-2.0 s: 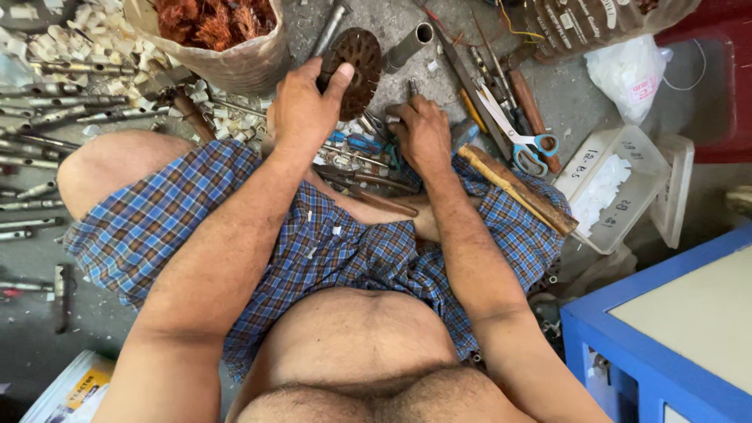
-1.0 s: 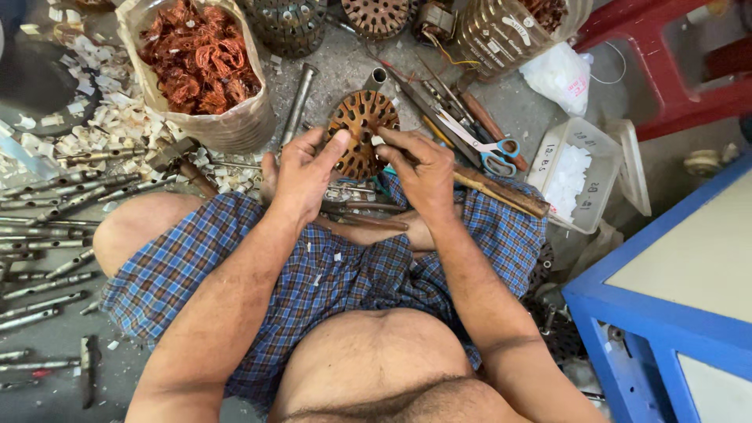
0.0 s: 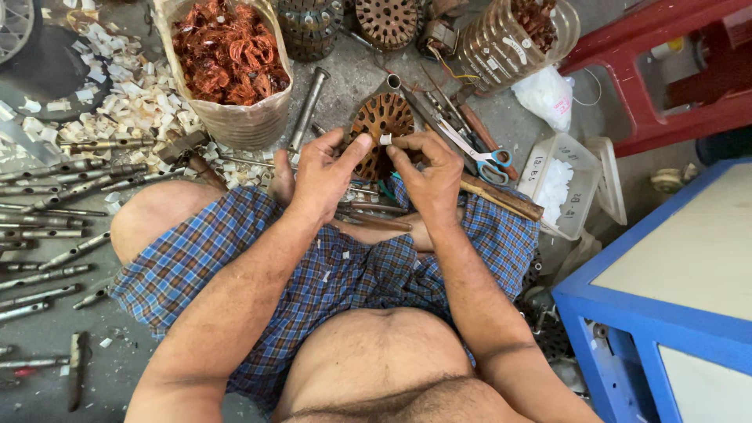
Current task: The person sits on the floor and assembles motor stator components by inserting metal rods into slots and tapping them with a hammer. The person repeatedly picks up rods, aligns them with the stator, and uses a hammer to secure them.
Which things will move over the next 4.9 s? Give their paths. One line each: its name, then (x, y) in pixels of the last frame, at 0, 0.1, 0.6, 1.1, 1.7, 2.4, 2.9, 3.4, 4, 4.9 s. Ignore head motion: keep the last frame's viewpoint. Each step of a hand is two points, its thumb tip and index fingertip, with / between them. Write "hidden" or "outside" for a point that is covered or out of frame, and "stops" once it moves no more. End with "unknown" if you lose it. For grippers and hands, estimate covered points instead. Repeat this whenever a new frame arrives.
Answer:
round slotted stator core: (380, 133) (381, 132) (380, 131) (360, 114) (362, 115) (366, 123) (363, 122) (358, 118) (364, 121) (366, 116)
steel shaft rod: hidden hidden hidden (405, 158) (435, 134) (414, 134) (404, 144) (396, 137) (385, 134) (373, 132)
small white insulation piece: (385, 139) (385, 140) (382, 134) (362, 117) (366, 117) hidden hidden hidden hidden hidden
left hand: (366, 140)/(369, 141) (365, 141)/(368, 143) (364, 139)/(369, 130) (338, 121)/(340, 108) (340, 123)/(343, 111) (346, 132)/(345, 120) (346, 129)/(347, 120) (341, 127)/(340, 116) (348, 129)/(351, 123) (356, 134)/(348, 122)
right hand: (393, 149)/(399, 142) (393, 149)/(398, 142) (391, 157)/(383, 136) (420, 151)/(417, 140) (433, 136)/(452, 117) (416, 144)/(439, 127) (402, 153)/(420, 139) (398, 148)/(407, 132) (379, 146)/(386, 119) (374, 141)/(380, 125)

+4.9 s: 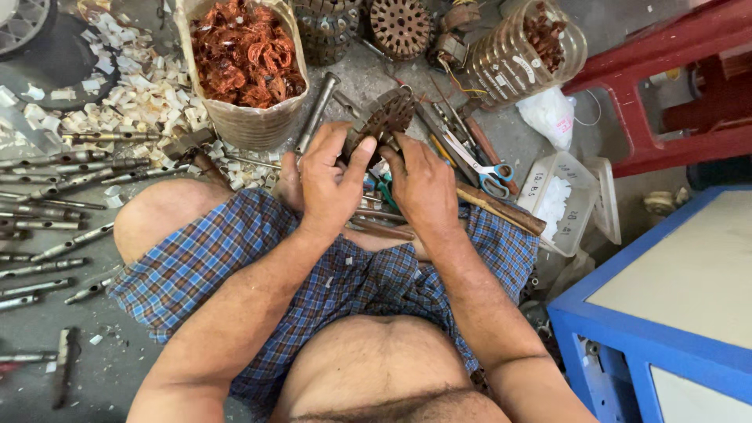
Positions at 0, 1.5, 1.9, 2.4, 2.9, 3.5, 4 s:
round slotted stator core: (381, 125) (390, 144) (412, 147) (422, 135) (424, 140) (423, 157) (420, 157)
steel shaft rod: (385, 140) hidden hidden hidden (470, 133) hidden hidden
left hand: (370, 142)/(362, 129) (380, 146)/(373, 142) (406, 142)/(409, 145) (414, 133)/(410, 135) (415, 133)/(414, 137) (406, 157)/(411, 155) (401, 156)/(406, 153)
right hand: (385, 150)/(393, 134) (398, 161)/(416, 159) (422, 145)/(427, 140) (434, 136)/(440, 132) (491, 131)/(490, 124) (360, 139)/(363, 138) (353, 141)/(358, 130)

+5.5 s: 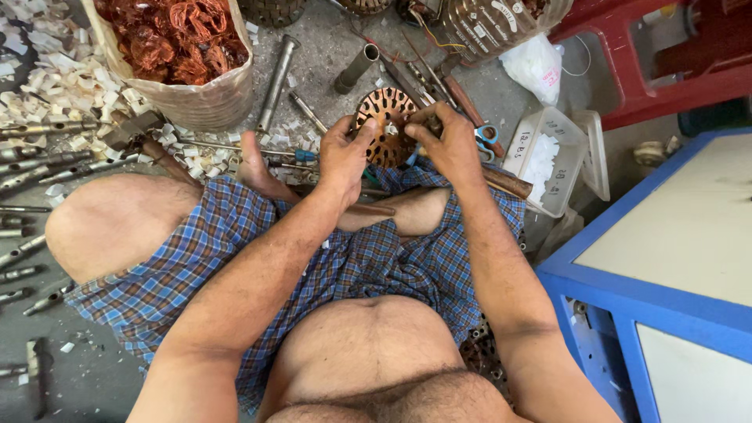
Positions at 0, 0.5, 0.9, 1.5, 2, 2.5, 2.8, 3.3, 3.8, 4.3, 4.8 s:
round slotted stator core: (387, 127) (388, 125) (391, 126) (391, 123) (388, 123) (384, 119) (383, 117) (389, 110) (389, 108) (376, 100) (419, 47)
steel shaft rod: (421, 119) (426, 131) (430, 124) (423, 134) (420, 139) (404, 137) (402, 138) (403, 134) (398, 127) (389, 117) (435, 56)
left hand: (372, 122)/(376, 119) (372, 121)/(375, 118) (377, 122)/(377, 120) (377, 123)/(377, 115) (380, 127)/(361, 107) (373, 118)/(363, 108) (372, 115)/(361, 108) (380, 116)/(367, 104) (382, 117)/(371, 104) (357, 102)/(350, 93) (365, 23)/(392, 4)
right hand: (410, 130)/(419, 122) (431, 131)/(439, 107) (443, 123)/(451, 100) (428, 150)/(436, 128) (437, 164)/(426, 145) (412, 158)/(418, 136) (393, 144)/(411, 127) (399, 144)/(411, 128) (392, 133)/(406, 123) (372, 139)/(393, 106) (392, 115)/(472, 5)

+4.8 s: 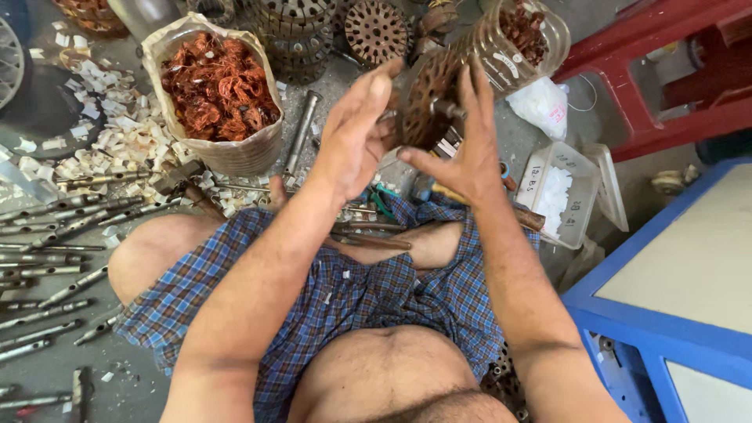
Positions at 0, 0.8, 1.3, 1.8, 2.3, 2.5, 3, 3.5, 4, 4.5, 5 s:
round slotted stator core: (425, 100) (415, 84) (402, 85) (396, 79) (394, 93) (391, 94) (378, 69) (412, 120) (417, 131) (429, 153) (429, 153)
steel shaft rod: (439, 107) (423, 88) (413, 82) (412, 78) (405, 90) (403, 91) (396, 66) (424, 116) (426, 128) (427, 142) (427, 142)
blue-headed hammer with wooden handle: (458, 197) (458, 197) (458, 197) (458, 197) (458, 197) (458, 197) (458, 197) (458, 197) (458, 197) (458, 197) (511, 218)
long steel driver tube with flared cap: (302, 132) (302, 132) (302, 132) (302, 132) (302, 132) (302, 132) (302, 132) (302, 132) (302, 132) (302, 132) (322, 118)
short hollow steel pipe: (376, 112) (376, 112) (376, 112) (376, 112) (372, 122) (368, 120) (347, 102) (385, 142) (356, 122) hidden hidden
left hand: (376, 86)/(400, 67) (358, 59)/(373, 46) (360, 75)/(365, 53) (358, 77)/(365, 51) (388, 123)/(385, 101) (382, 126)/(384, 109) (365, 97)/(374, 77) (398, 142)/(404, 129) (359, 139)/(364, 117) (317, 132)/(311, 102) (325, 157)/(310, 127)
right hand: (403, 158)/(470, 65) (404, 135)/(432, 57) (396, 135)/(416, 56) (396, 127)/(410, 61) (395, 144)/(408, 69) (391, 144)/(404, 69) (376, 130)/(394, 32) (407, 170)/(420, 97) (405, 181)/(424, 110) (464, 183)/(470, 157) (470, 213)/(476, 191)

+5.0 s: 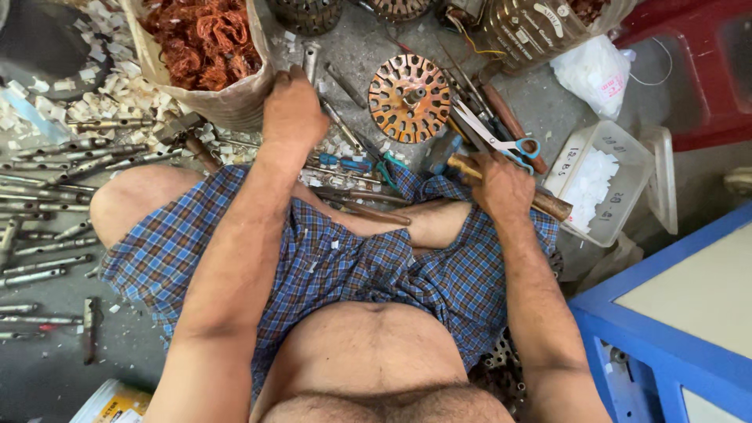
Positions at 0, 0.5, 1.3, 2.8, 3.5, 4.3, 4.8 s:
blue-headed hammer with wooden handle: (505, 184) (534, 179) (715, 143) (650, 71) (614, 64) (576, 57) (511, 124)
long steel driver tube with flared cap: (309, 71) (375, 44) (441, 32) (435, 47) (429, 57) (428, 50) (383, 11)
left hand: (314, 113)/(298, 81) (379, 70)/outside (441, 71)/(440, 10) (435, 78)/(434, 23) (430, 84)/(428, 29) (424, 84)/(426, 31) (413, 41)/(399, 5)
right hand: (466, 180)/(475, 156) (529, 151)/(526, 132) (636, 133)/(695, 62) (583, 63)/outside (622, 71)/(696, 3) (512, 77)/outside (488, 137)/(514, 98)

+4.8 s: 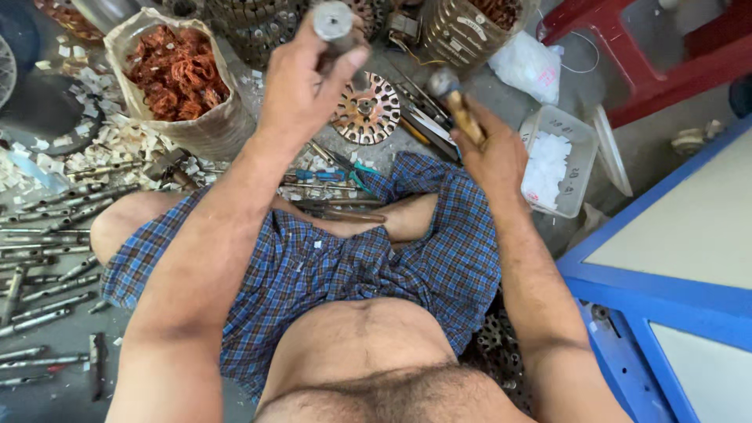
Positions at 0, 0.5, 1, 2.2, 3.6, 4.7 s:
round slotted stator core: (365, 108) (365, 108) (365, 108) (385, 216) (408, 240) (421, 245)
steel shaft rod: (365, 107) (365, 107) hidden (404, 241) (427, 233) (443, 250)
blue-headed hammer with wooden handle: (463, 118) (453, 170) (460, 193) stops
long steel driver tube with flared cap: (336, 41) (304, 119) (285, 164) stops
left hand: (364, 61)/(349, 34) (298, 135)/(300, 119) (397, 175)/(382, 74) (365, 291)/(367, 152) (308, 207)/(406, 208) (400, 237)/(411, 217)
right hand: (453, 135)/(469, 98) (437, 170)/(432, 148) (417, 181)/(421, 153) (407, 250)/(422, 223) (430, 217)/(444, 196) (434, 251)/(447, 238)

